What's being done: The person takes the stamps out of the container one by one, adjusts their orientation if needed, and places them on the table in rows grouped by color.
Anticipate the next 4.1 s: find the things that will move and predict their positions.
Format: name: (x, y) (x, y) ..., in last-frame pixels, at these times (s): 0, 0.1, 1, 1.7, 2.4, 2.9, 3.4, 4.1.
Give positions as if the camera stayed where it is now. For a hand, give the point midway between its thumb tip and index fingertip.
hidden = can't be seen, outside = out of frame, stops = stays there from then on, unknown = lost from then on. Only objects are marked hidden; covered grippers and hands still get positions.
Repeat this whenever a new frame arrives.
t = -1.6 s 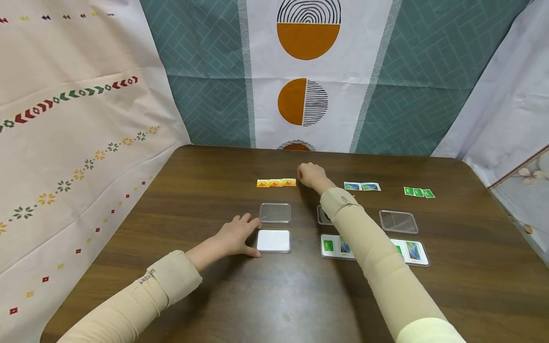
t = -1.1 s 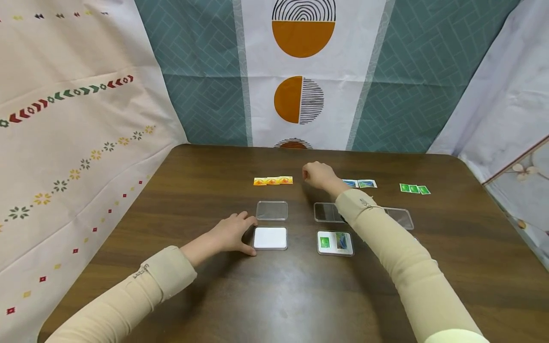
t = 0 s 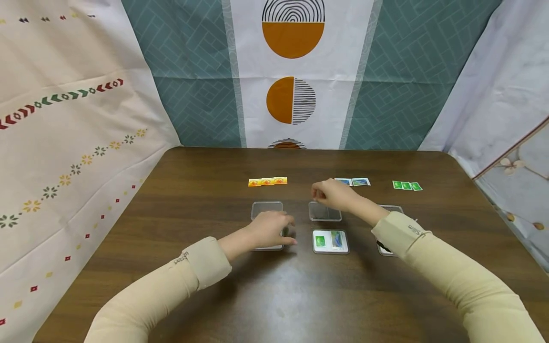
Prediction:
left hand: (293, 235) (296, 237) (313, 243) stops
right hand: (312, 200) (315, 201) (326, 230) (321, 241) stops

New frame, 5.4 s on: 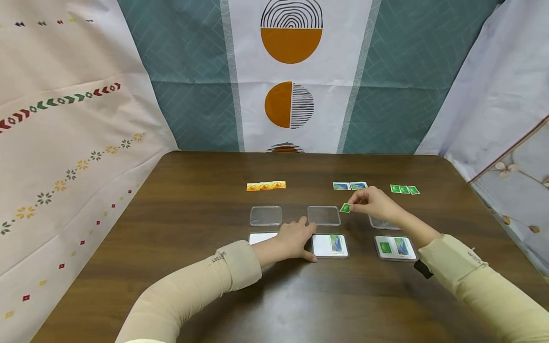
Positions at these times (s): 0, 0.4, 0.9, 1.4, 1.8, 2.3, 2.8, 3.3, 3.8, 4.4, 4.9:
small green stamp: (346, 208) (356, 200) (368, 185) (381, 185) (383, 187) stops
right hand: (348, 209) (357, 197) (369, 185) (383, 183) (384, 185) (388, 184) (388, 184) (388, 183) (390, 185) (384, 187) (373, 202)

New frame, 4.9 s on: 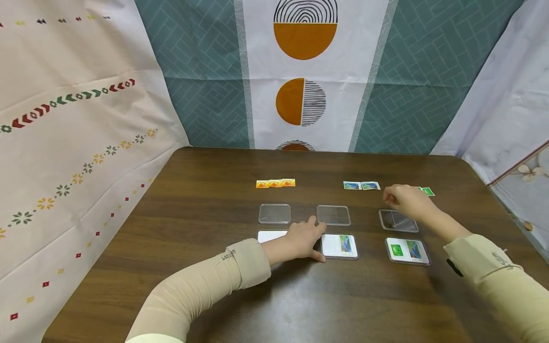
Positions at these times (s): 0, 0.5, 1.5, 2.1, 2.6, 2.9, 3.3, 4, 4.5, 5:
right hand: (385, 204) (373, 219) (351, 241) (345, 242) (346, 242) (347, 241) (348, 240) (349, 240) (348, 236) (343, 230)

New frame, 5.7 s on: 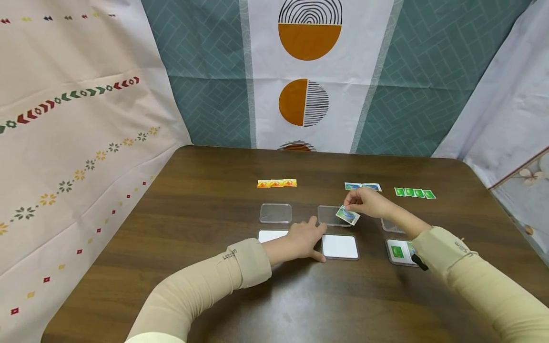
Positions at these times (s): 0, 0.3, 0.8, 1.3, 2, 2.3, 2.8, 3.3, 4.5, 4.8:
blue landscape stamp: (347, 215) (346, 205) (353, 194) (351, 190) (341, 186) (337, 187) stops
right hand: (344, 210) (344, 202) (349, 191) (346, 185) (337, 182) (332, 183) (331, 181) (331, 180) (344, 183) (351, 186)

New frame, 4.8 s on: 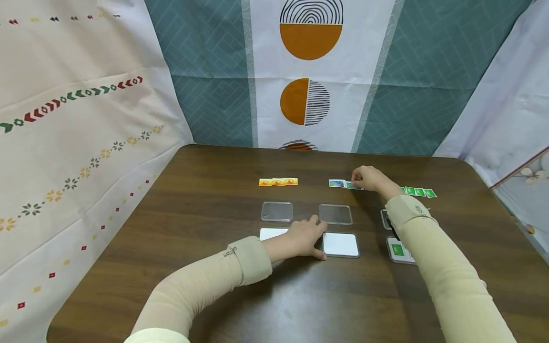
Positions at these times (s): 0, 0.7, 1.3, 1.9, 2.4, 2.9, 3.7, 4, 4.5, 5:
left hand: (324, 244) (321, 248) (336, 246) (358, 251) (375, 251) (385, 255) (393, 256) stops
right hand: (351, 185) (359, 192) (359, 205) (387, 217) (402, 234) (401, 244) stops

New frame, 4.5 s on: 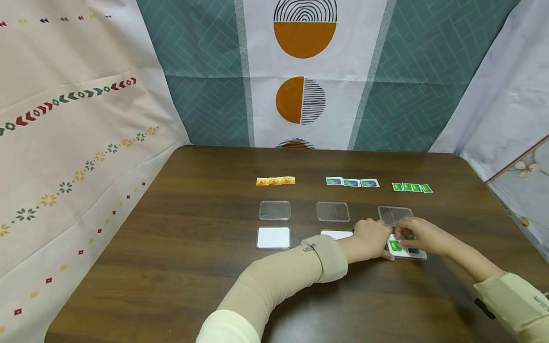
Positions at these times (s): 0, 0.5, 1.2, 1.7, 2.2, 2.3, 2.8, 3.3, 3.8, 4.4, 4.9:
small green stamp: (395, 246) (396, 245) (396, 245) (396, 244) (397, 239) (398, 239) (398, 243) (399, 233) (396, 203) (392, 187) (389, 185)
right hand: (397, 244) (395, 244) (397, 242) (396, 238) (399, 237) (399, 236) (399, 239) (399, 231) (396, 201) (392, 184) (390, 182)

